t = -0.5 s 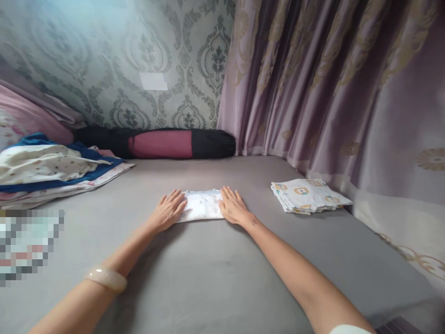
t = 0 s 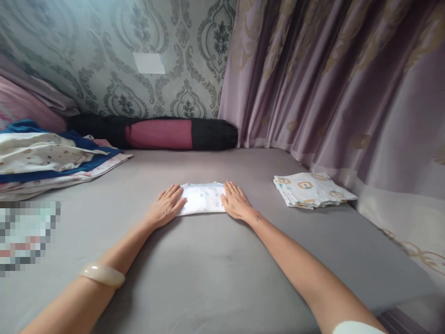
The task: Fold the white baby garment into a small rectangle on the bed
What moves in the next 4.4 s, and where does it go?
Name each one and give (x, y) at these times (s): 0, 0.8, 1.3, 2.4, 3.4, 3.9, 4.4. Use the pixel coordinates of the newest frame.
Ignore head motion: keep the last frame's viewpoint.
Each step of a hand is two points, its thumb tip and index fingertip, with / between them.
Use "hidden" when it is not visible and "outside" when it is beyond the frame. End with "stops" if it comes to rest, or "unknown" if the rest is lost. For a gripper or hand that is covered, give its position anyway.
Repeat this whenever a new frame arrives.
left hand: (185, 200)/(183, 190) (180, 197)/(181, 190) (175, 194)/(179, 188) (164, 190)/(168, 186) (159, 190)/(165, 185) (156, 188)/(163, 186) (157, 187)/(165, 186)
right hand: (222, 196)/(225, 185) (213, 195)/(215, 184) (211, 195)/(213, 185) (186, 198)/(189, 188) (177, 200)/(183, 188) (166, 197)/(172, 186) (162, 199)/(169, 188)

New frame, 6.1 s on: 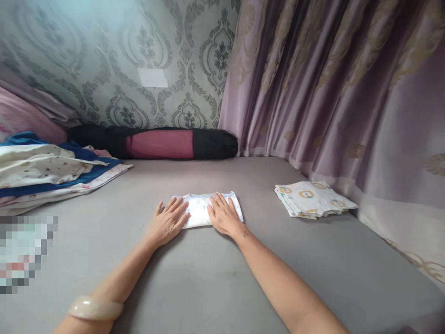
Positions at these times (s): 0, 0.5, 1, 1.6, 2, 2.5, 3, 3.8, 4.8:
left hand: (188, 215)/(189, 203) (186, 213)/(186, 202) (185, 212)/(184, 202) (197, 210)/(198, 200) (201, 211)/(202, 201) (184, 200)/(186, 197) (185, 197)/(186, 196) (172, 205)/(181, 204) (196, 212)/(199, 204)
right hand: (209, 207)/(211, 197) (218, 202)/(221, 192) (221, 202)/(227, 192) (205, 209)/(205, 198) (204, 210)/(202, 200) (227, 196)/(223, 194) (228, 195)/(225, 193) (236, 203)/(228, 203) (211, 210)/(206, 203)

